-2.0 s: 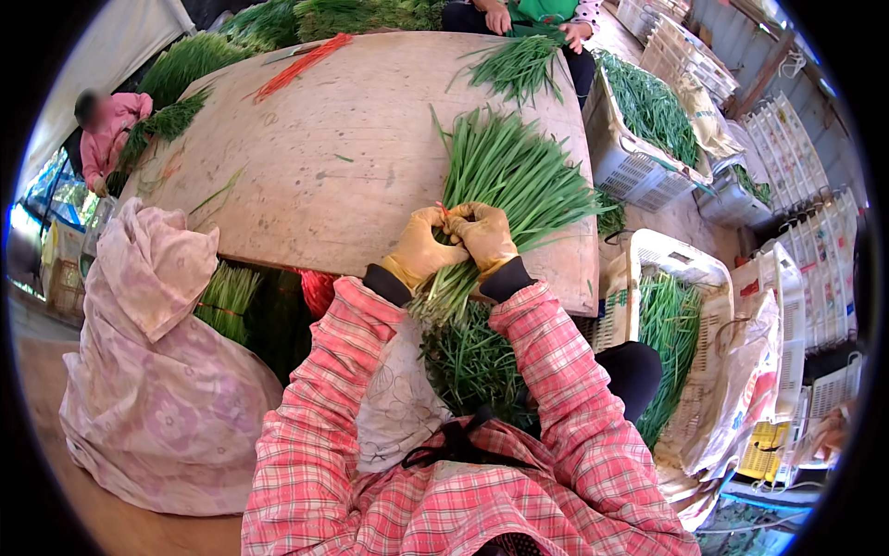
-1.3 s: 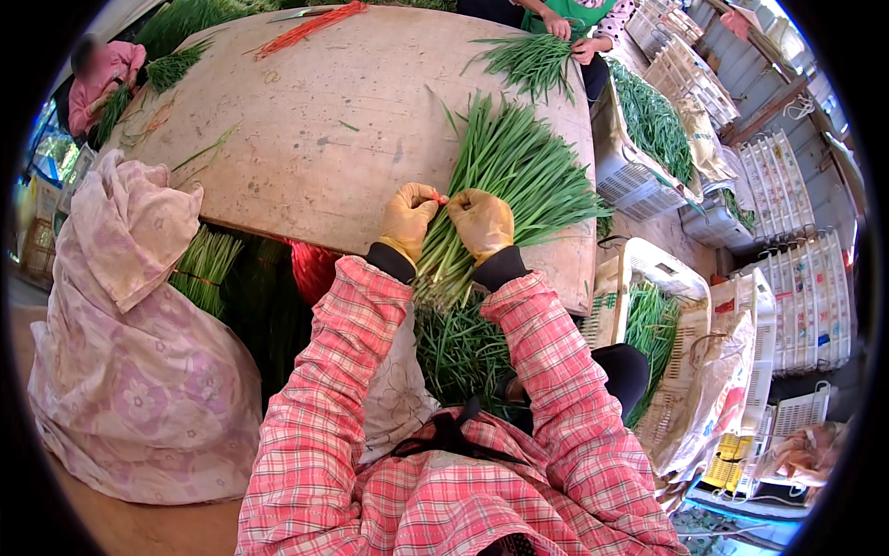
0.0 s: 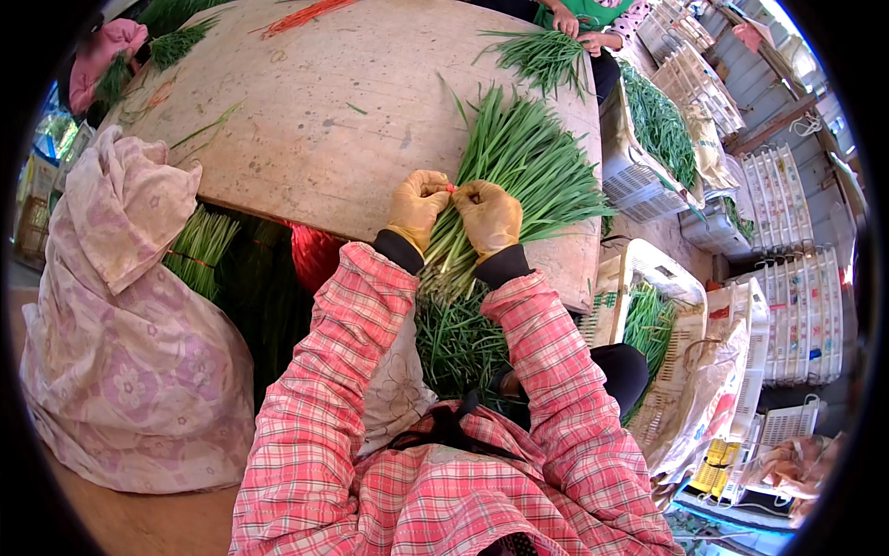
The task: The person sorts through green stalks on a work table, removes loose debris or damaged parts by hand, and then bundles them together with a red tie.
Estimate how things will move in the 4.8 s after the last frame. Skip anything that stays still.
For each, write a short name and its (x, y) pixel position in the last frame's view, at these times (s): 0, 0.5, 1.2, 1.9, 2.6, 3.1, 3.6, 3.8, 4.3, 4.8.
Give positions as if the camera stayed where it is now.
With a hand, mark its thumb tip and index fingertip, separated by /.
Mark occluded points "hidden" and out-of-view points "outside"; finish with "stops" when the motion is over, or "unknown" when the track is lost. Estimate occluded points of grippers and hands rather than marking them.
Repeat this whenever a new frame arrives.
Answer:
bundle of green stalks: (503, 178) (503, 176) (505, 174) (510, 178) (532, 202) (538, 212) (597, 176) (589, 113) (545, 101) (618, 189)
red tie: (450, 189) (452, 192) (456, 199) (470, 192) (511, 234) (510, 244) (526, 259) (547, 233) (528, 226) (514, 221)
left hand: (447, 193)/(444, 179) (448, 192)/(457, 181) (447, 193)/(450, 187) (475, 218)/(462, 181) (488, 261)/(473, 185) (516, 239)/(498, 228) (560, 274)/(559, 205) (544, 226)/(538, 164) (485, 190)/(491, 170) (553, 191)/(538, 141)
right hand: (460, 195)/(465, 194) (459, 194)/(464, 195) (457, 205)/(455, 179) (480, 196)/(478, 201) (546, 248)/(538, 244) (533, 273)/(527, 271) (571, 257)/(566, 257) (583, 214)/(581, 215) (539, 214)/(537, 214) (553, 239)/(547, 225)

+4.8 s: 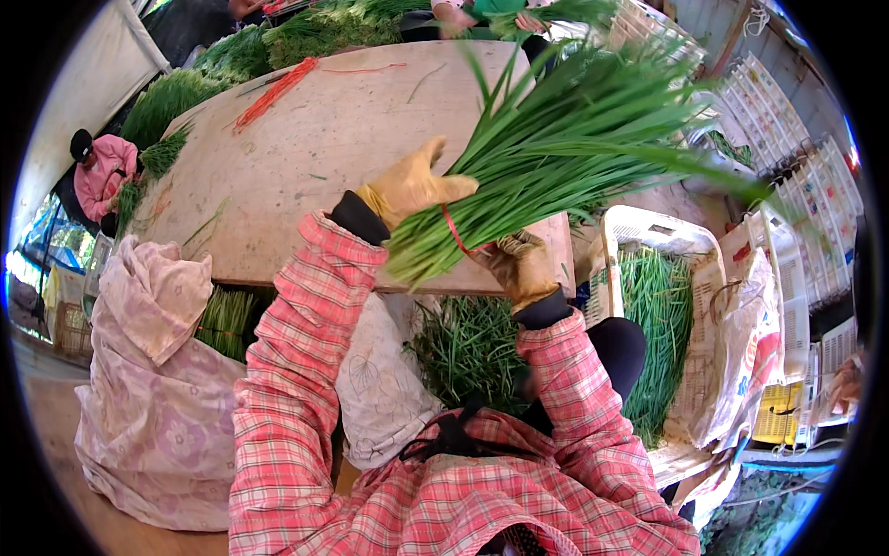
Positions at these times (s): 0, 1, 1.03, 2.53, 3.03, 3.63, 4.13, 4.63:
bundle of green stalks: (535, 167) (485, 204) (482, 200) (493, 203) (481, 205) (495, 213) (445, 233) (440, 226)
red tie: (454, 232) (446, 230) (441, 228) (441, 240) (438, 241) (445, 249) (382, 258) (385, 251)
left hand: (463, 195)/(450, 155) (442, 235)/(421, 200) (441, 238)/(415, 201) (450, 248)/(428, 195) (450, 245)/(433, 197) (444, 258)/(429, 207) (359, 272)/(347, 217) (347, 249)/(342, 231)
right hand: (497, 236)/(487, 225) (455, 242)/(450, 250) (450, 251)/(446, 258) (465, 261)/(454, 258) (447, 268)/(442, 281) (498, 268)/(489, 263) (487, 311)/(478, 305) (494, 329)/(488, 327)

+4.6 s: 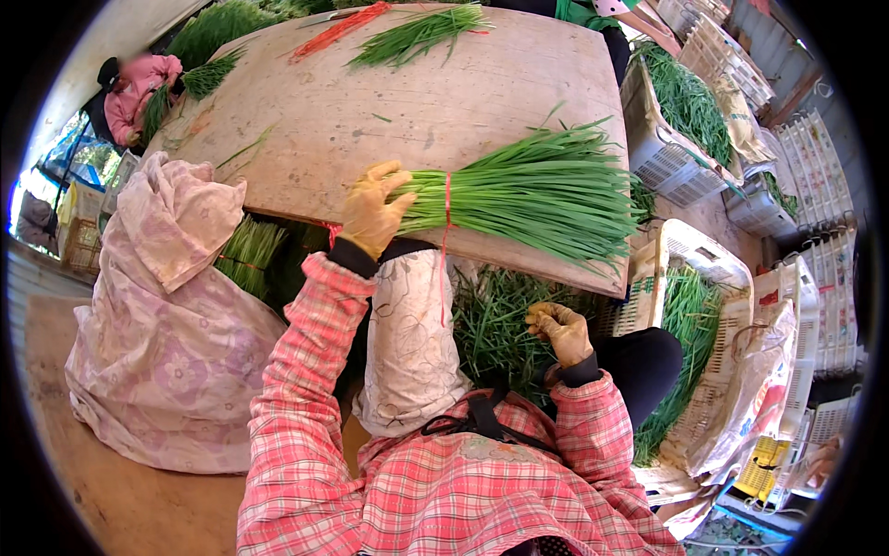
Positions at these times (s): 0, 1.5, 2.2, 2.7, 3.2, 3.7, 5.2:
bundle of green stalks: (511, 195) (503, 194) (518, 195) (515, 198) (509, 202) (483, 196) (479, 201)
red tie: (447, 208) (447, 206) (443, 204) (420, 202) (395, 199) (370, 197) (414, 268)
left hand: (407, 198)/(406, 178) (388, 195)/(384, 188) (419, 206)/(402, 149) (440, 238)/(453, 168) (438, 233)/(447, 175) (433, 236)/(438, 172) (422, 221)/(436, 201)
right hand: (540, 313)/(533, 309) (531, 324)/(527, 321) (508, 336)/(507, 330) (582, 223)/(581, 214) (582, 188)/(574, 194) (553, 275)/(557, 262) (607, 247)/(607, 235)

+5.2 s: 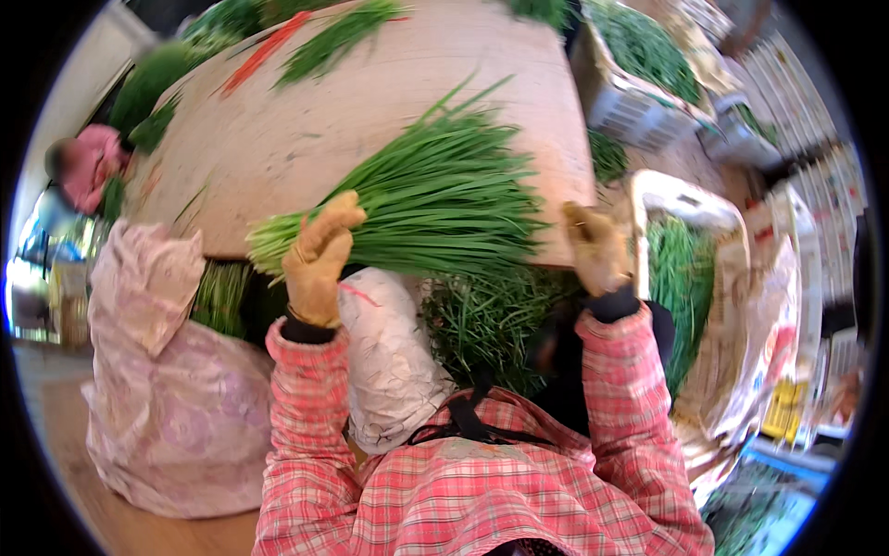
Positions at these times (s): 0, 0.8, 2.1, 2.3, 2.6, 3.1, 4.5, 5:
bundle of green stalks: (410, 206) (398, 230) (193, 382) (185, 428) (279, 384) (304, 300) (307, 331) hidden
red tie: (356, 292) (321, 237) (126, 372) (152, 420) (268, 344) hidden hidden hidden
left hand: (355, 241)/(364, 217) (370, 253)/(390, 240) (225, 404)/(215, 391) (210, 444)/(202, 429) (289, 391)/(279, 377) (345, 309)/(331, 310) (328, 397)/(325, 393) (303, 291)/(301, 286)
right hand: (567, 222)/(566, 209) (421, 274)/(417, 237) (418, 349)/(391, 330) (490, 323)/(479, 307) (527, 327)/(518, 314) (536, 353)/(528, 344) (513, 377)/(510, 370) (384, 483)/(371, 460)

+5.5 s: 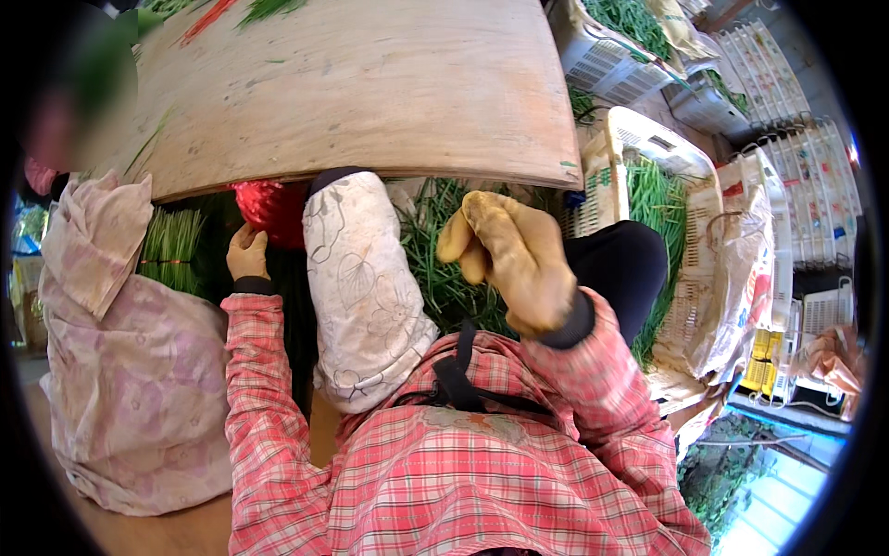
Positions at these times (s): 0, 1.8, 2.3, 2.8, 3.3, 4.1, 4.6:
red tie: hidden (275, 171) (377, 109) (385, 112) (321, 113) (315, 102) (315, 102)
left hand: (262, 233)/(249, 224) (249, 116)/(245, 119) (321, 124)/(325, 93) (305, 140)/(296, 139) (267, 129)/(262, 110) (454, 259)/(456, 241) (457, 265)/(460, 250)
right hand: (478, 215)/(454, 262) (487, 257)/(477, 278) (492, 259)/(480, 275) (488, 264)/(478, 278) (482, 271)/(471, 284) (621, 292)/(628, 289) (583, 209)/(623, 195)

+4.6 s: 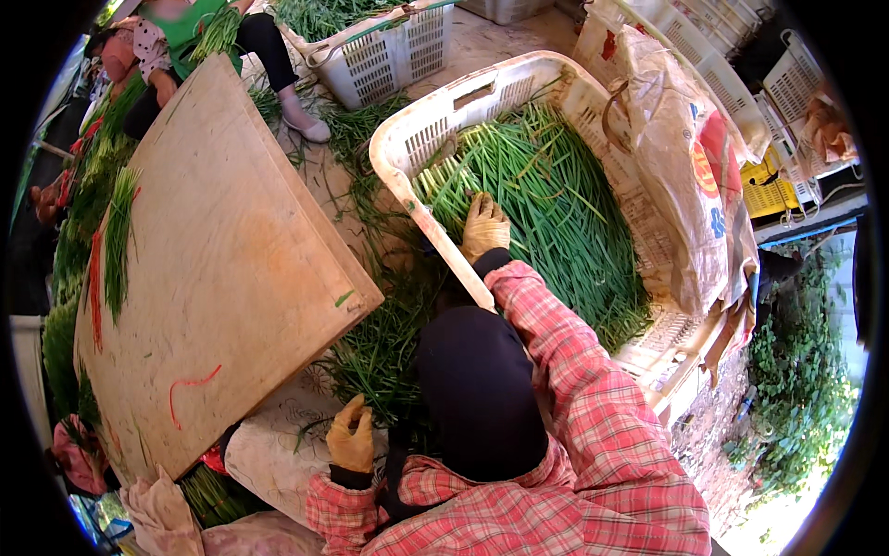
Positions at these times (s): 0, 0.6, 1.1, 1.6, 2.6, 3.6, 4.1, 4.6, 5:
loose bunch of green stalks: (493, 222) (493, 222) (493, 222) (476, 217) (524, 241) (317, 93) (210, 204) (217, 185) (264, 276)
left hand: (365, 413)/(358, 398) (385, 409)/(379, 395) (390, 407)/(385, 393) (391, 407)/(384, 396) (406, 316)/(384, 264) (228, 180)/(160, 41) (196, 303)/(129, 253) (177, 344)/(83, 323) (273, 375)/(267, 339)
right hand: (456, 238)/(483, 189) (446, 137)/(447, 132) (462, 208)/(486, 176) (449, 217)/(471, 175) (536, 269)/(575, 198) (235, 140)/(263, 18) (238, 186)/(206, 171) (176, 264)/(145, 200) (349, 333)/(305, 319)

